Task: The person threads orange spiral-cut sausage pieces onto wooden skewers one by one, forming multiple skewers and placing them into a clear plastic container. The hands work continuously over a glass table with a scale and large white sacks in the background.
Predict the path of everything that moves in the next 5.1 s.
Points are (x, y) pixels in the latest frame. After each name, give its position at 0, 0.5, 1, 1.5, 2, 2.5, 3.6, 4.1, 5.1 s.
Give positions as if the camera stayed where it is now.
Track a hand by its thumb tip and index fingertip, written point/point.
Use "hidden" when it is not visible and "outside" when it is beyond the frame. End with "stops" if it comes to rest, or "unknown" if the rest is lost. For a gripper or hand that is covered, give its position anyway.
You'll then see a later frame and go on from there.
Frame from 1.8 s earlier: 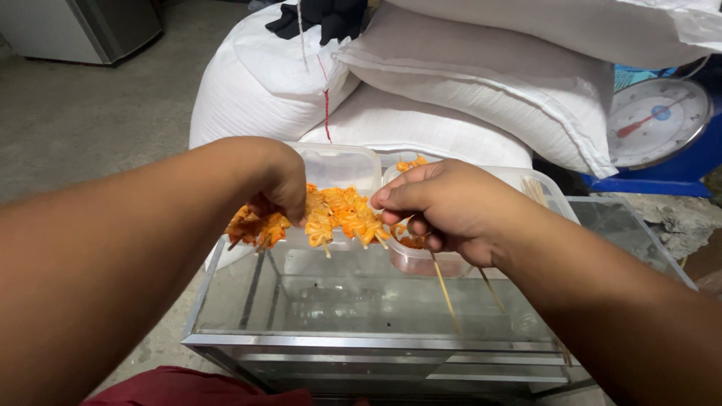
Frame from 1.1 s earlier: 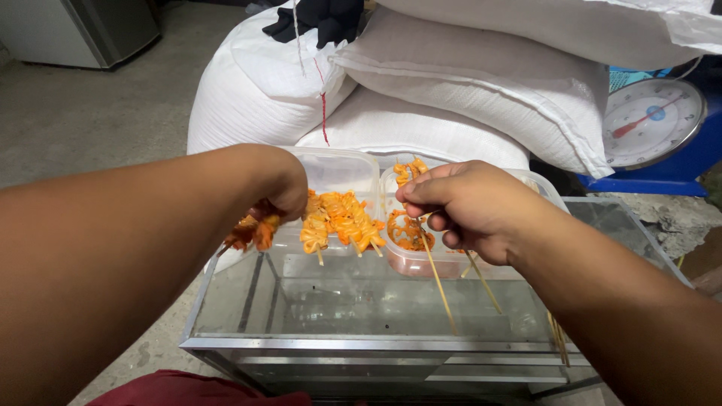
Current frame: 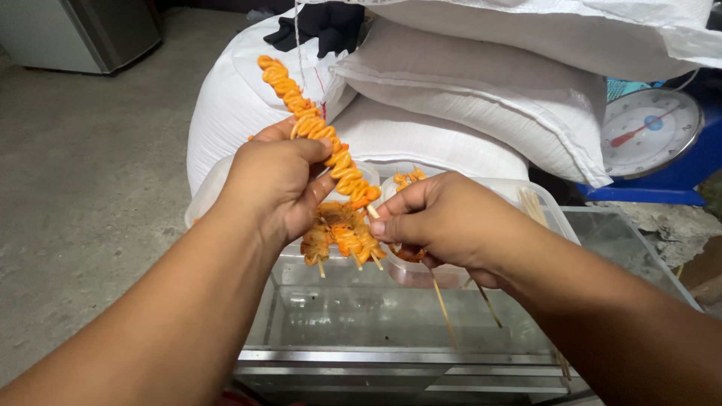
wooden skewer with orange spiral meat: (317, 132) (329, 95) (318, 100) (308, 116) (302, 116) (313, 115) (328, 113) (320, 120) (314, 117)
left hand: (326, 145)/(318, 118) (294, 111)/(296, 106) (240, 46)/(249, 66) (218, 29)/(225, 19) (204, 24)/(204, 26) (225, 25)/(226, 29) (246, 34)/(223, 31) (254, 38)/(220, 28) (255, 49)/(242, 42)
right hand: (376, 229)/(379, 233) (393, 203)/(392, 207) (394, 208)/(396, 212) (398, 213)/(396, 216) (406, 208)/(402, 213) (405, 210)/(406, 212) (404, 211)/(404, 214) (401, 223)/(396, 225) (400, 220)/(394, 222)

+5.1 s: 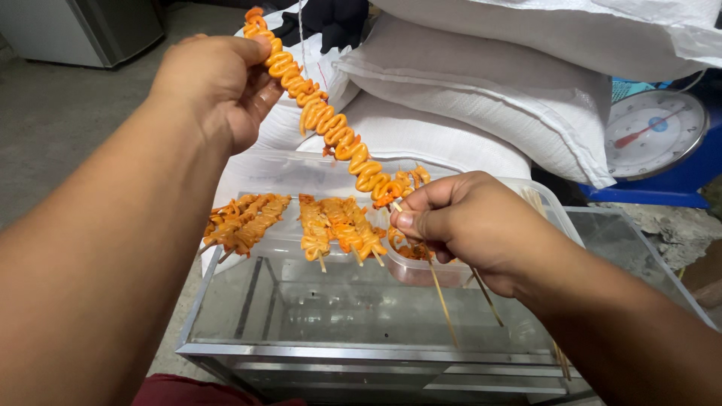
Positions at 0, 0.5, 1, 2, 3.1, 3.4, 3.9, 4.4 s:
left hand: (261, 43)/(247, 35) (252, 34)/(181, 17) (263, 44)/(272, 53) (243, 22)/(249, 30) (264, 30)/(277, 58) (281, 45)/(280, 57) (289, 60)/(290, 67) (296, 66)/(299, 73)

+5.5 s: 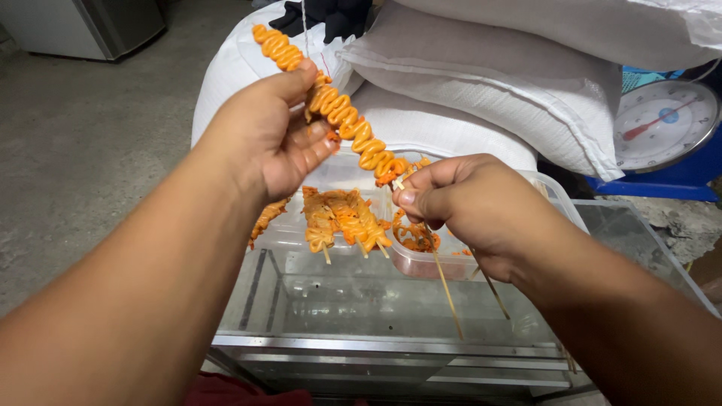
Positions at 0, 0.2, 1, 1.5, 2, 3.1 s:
wooden skewer with orange spiral meat: (328, 104) (333, 95) (328, 82) (323, 89) (319, 85) (296, 142)
left hand: (313, 68)/(322, 87) (317, 87)/(327, 96) (334, 96)/(342, 116) (334, 93)/(339, 106) (350, 113)/(350, 120) (298, 150)/(304, 157)
right hand: (399, 200)/(401, 204) (403, 195)/(402, 197) (386, 178)/(383, 187) (386, 193)/(385, 198) (380, 185)/(381, 200) (400, 175)/(398, 188)

